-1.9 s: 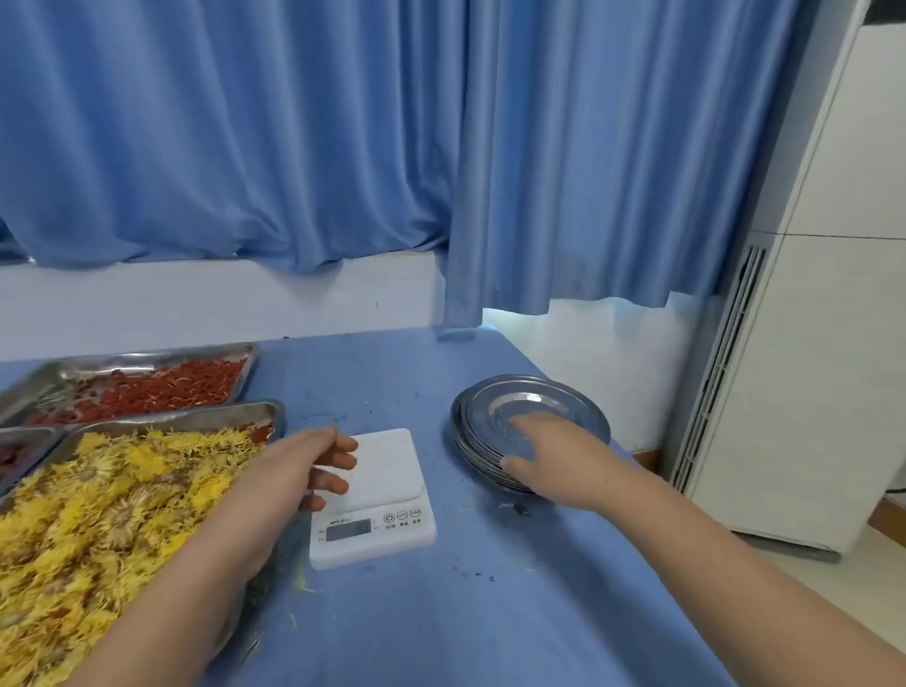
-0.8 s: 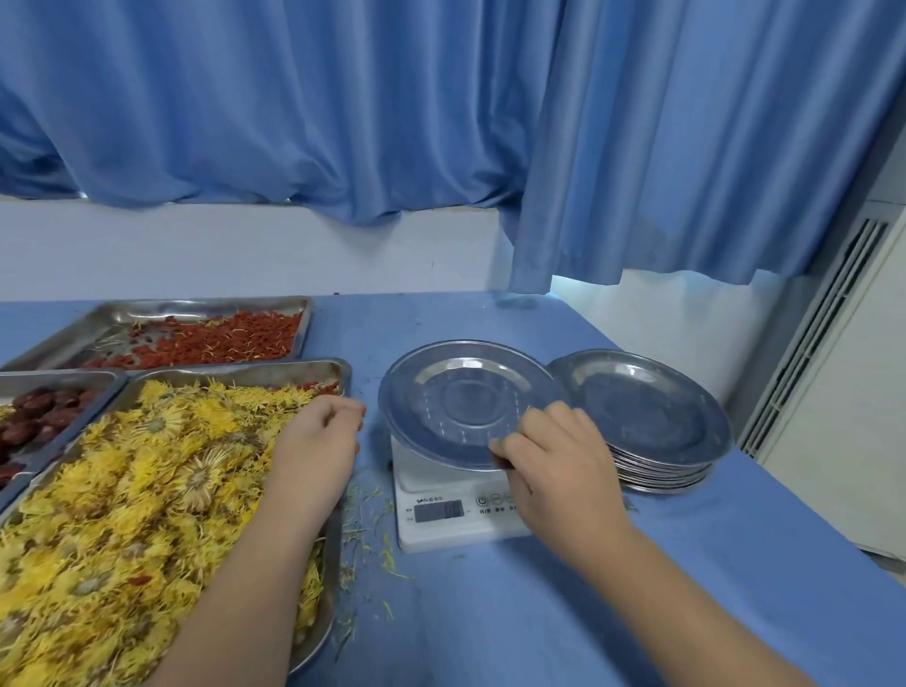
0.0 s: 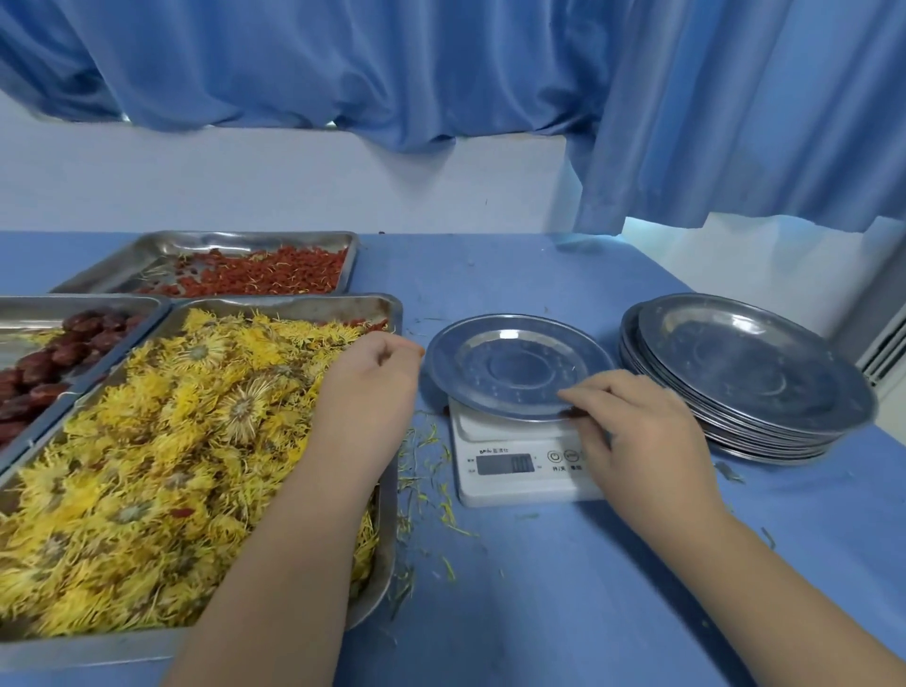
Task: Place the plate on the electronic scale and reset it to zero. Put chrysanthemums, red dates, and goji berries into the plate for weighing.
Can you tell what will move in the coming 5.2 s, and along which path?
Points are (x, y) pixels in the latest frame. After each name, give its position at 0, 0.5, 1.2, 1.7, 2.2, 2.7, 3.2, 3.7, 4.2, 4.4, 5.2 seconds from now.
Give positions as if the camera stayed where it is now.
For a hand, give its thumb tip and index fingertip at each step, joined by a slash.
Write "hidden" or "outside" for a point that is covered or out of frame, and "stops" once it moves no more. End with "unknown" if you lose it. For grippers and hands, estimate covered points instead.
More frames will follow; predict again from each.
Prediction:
dried yellow chrysanthemum: hidden hidden hidden hidden hidden hidden hidden (276, 343) (255, 379) (260, 399) (443, 315)
left hand: (404, 342)/(425, 351) (410, 351)/(434, 358) (416, 353)/(441, 367) (412, 351)/(436, 366) (424, 356)/(445, 368) (370, 308)/(386, 309) (266, 409)/(254, 396) (269, 331)/(274, 332) (288, 362)/(253, 359) (284, 359)/(261, 357) (466, 316)/(455, 342)
right hand: (591, 425)/(566, 400) (619, 443)/(602, 455) (617, 454)/(588, 468) (615, 451)/(585, 462) (627, 418)/(593, 427) (621, 418)/(581, 417) (599, 425)/(563, 427) (600, 421)/(568, 425) (592, 424)/(563, 434) (595, 424)/(562, 432) (606, 415)/(573, 418)

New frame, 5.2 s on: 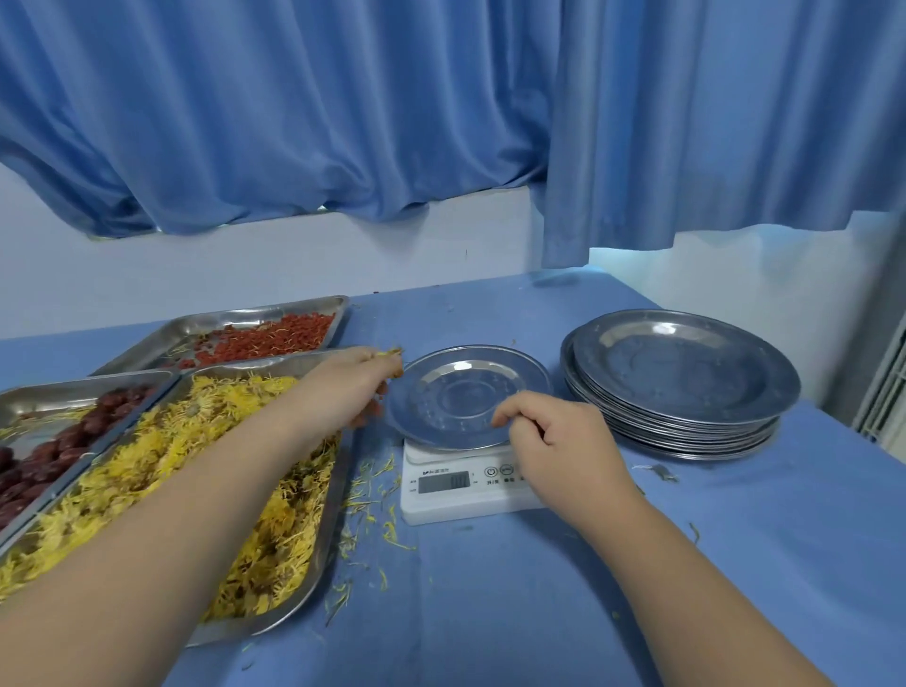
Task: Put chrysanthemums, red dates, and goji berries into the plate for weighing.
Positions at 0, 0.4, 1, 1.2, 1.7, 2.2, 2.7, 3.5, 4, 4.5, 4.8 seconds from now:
dried yellow chrysanthemum: (389, 356) (451, 411) (448, 400) stops
dried red date: hidden hidden hidden hidden hidden (65, 441) (239, 383) (419, 402) stops
left hand: (401, 353)/(400, 377) (480, 358)/(469, 376) (272, 377)/(279, 369) (100, 366)/(109, 391) (60, 458)/(101, 430) (76, 444)/(78, 428) (255, 390)/(261, 382) (417, 377)/(396, 381) (308, 347)/(306, 353) (275, 329)/(275, 344) (298, 346)/(292, 364)
right hand: (523, 426)/(490, 432) (527, 425)/(496, 433) (427, 441)/(406, 439) (377, 457)/(360, 451) (414, 464)/(386, 468) (422, 463)/(390, 472) (462, 411)/(425, 410) (489, 386)/(461, 380) (406, 328)/(391, 338) (432, 319)/(427, 331) (445, 317)/(440, 329)

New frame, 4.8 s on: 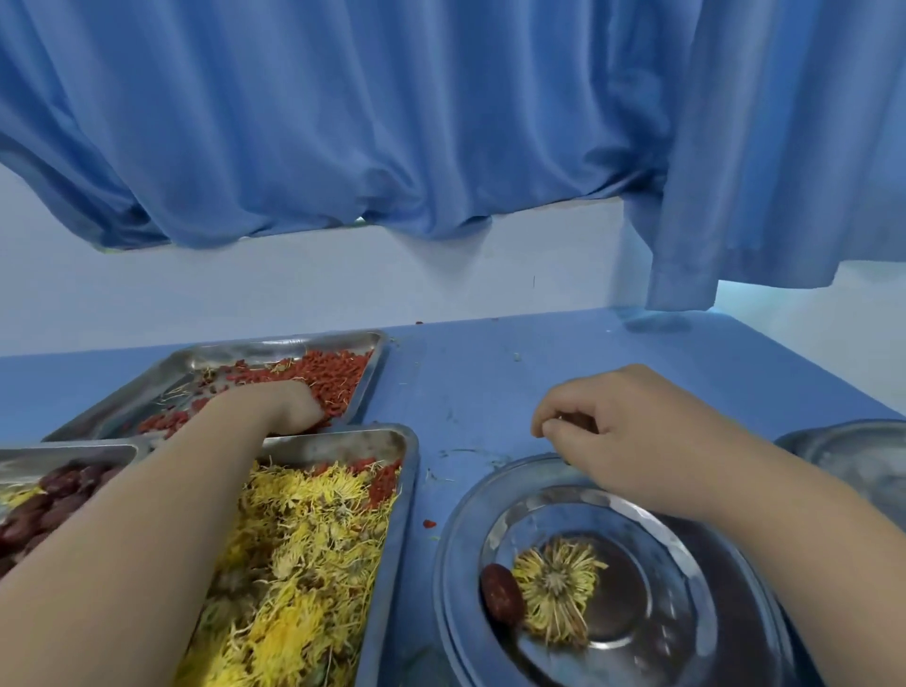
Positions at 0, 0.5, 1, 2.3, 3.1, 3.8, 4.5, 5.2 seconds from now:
pinch of red goji berries: hidden hidden (318, 374) (547, 473) (555, 521) stops
left hand: (315, 409)/(306, 433) (313, 412)/(330, 422) (310, 395)/(322, 384) (541, 469)/(559, 467) (541, 458)/(574, 467) (522, 473)/(547, 457) (543, 487)/(583, 454) (536, 458)/(551, 445)
right hand: (546, 418)/(534, 436) (550, 416)/(536, 435) (552, 404)/(534, 423) (625, 347)/(600, 369) (631, 356)/(611, 378) (626, 414)/(622, 427) (617, 424)/(612, 429) (613, 431)/(608, 434)

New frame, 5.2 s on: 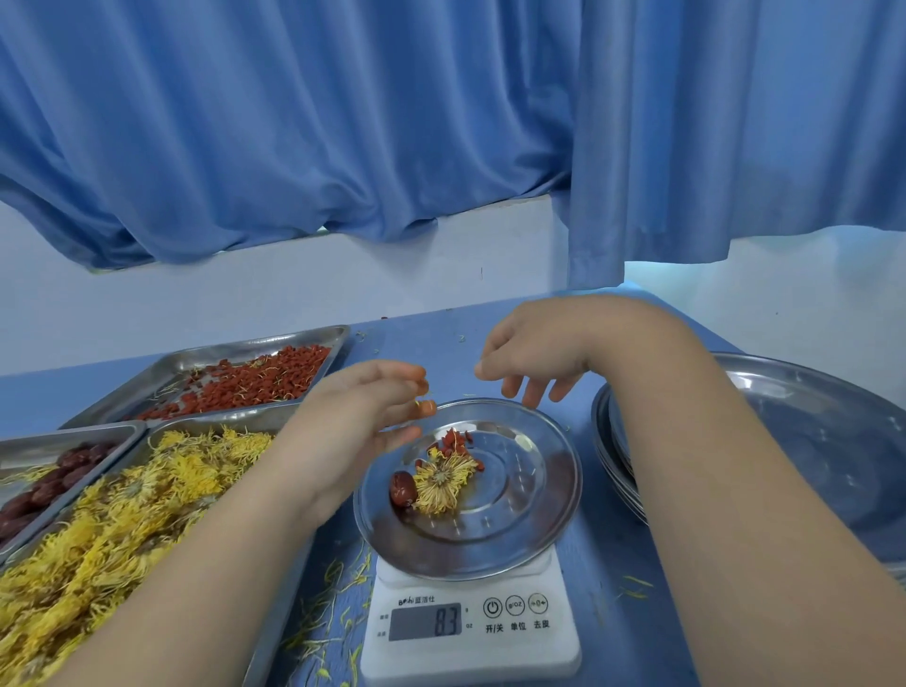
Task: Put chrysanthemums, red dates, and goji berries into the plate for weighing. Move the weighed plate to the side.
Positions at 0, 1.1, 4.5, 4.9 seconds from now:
small steel plate: (469, 486) (488, 468) hidden (389, 327)
left hand: (417, 388)/(427, 378) (300, 416)/(326, 419) unknown
right hand: (473, 366)/(481, 373) (532, 419)/(528, 410) unknown

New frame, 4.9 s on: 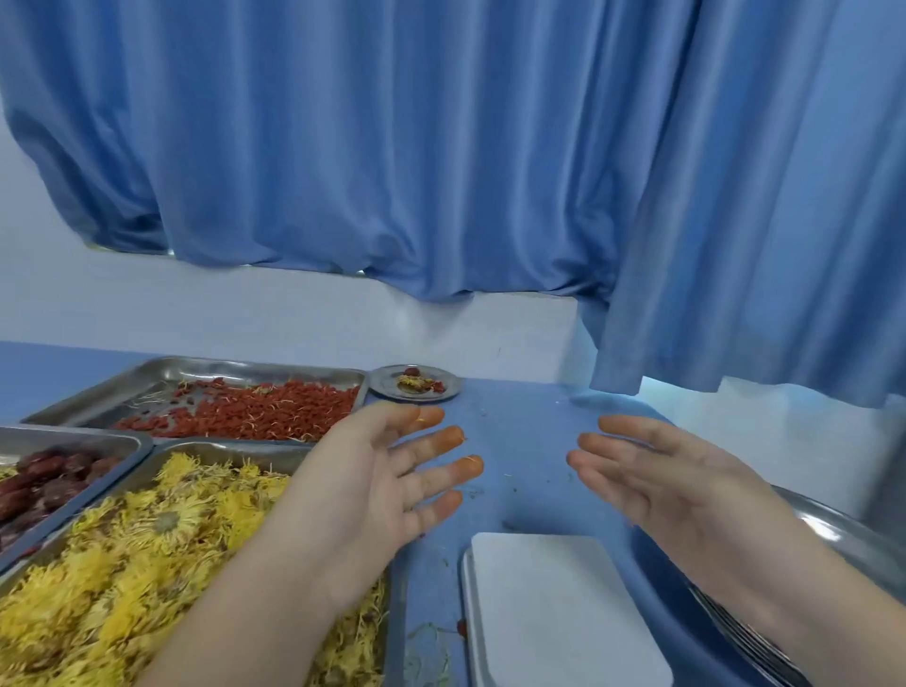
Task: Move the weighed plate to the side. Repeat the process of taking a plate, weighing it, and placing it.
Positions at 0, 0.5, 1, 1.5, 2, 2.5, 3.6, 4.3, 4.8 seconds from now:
large steel plate: (835, 545) (835, 545) (875, 597) (869, 564) (597, 564) (572, 591) (567, 576) stops
left hand: (420, 409)/(444, 417) (530, 492)/(548, 498) (504, 494)/(519, 500) (463, 481)/(478, 483) (416, 456)/(430, 463) (423, 466)/(438, 475) (430, 476)/(446, 482) (435, 467)/(453, 481) (471, 489)/(488, 489)
right hand: (623, 461)/(598, 428) (768, 592)/(764, 579) (804, 634)/(831, 651) (873, 613)/(861, 616) (708, 657)/(700, 673) outside outside outside (556, 681)/outside

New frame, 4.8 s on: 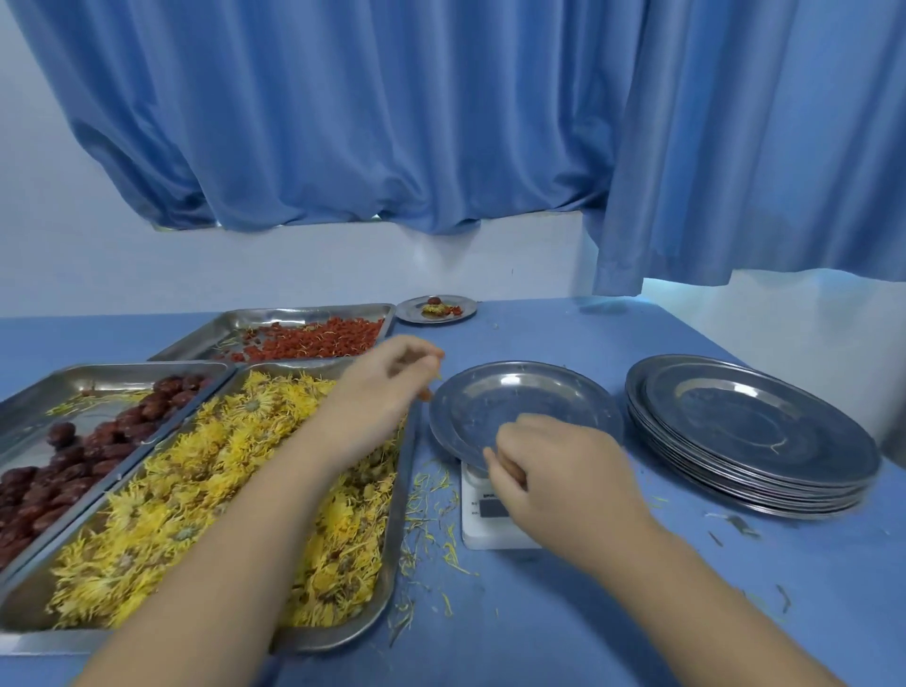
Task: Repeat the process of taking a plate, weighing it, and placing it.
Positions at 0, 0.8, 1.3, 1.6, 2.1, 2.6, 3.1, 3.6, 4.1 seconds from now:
dried yellow chrysanthemum: hidden (272, 399) (247, 393) (249, 368) (368, 385) (546, 426) (559, 427) stops
left hand: (433, 350)/(448, 351) (267, 413)/(282, 391) (256, 391)/(249, 375) (253, 342)/(265, 341) (379, 354)/(396, 354) (551, 403)/(549, 383) (443, 376)/(459, 374) (160, 353)/(172, 364) (99, 469)/(134, 454)
right hand: (492, 457)/(528, 475) (487, 501)/(548, 518) (481, 512)/(544, 525) (482, 506)/(544, 520) (515, 463)/(577, 487) (565, 425)/(622, 455) (526, 452)/(584, 480) (385, 488)/(432, 523) (383, 499)/(432, 529)

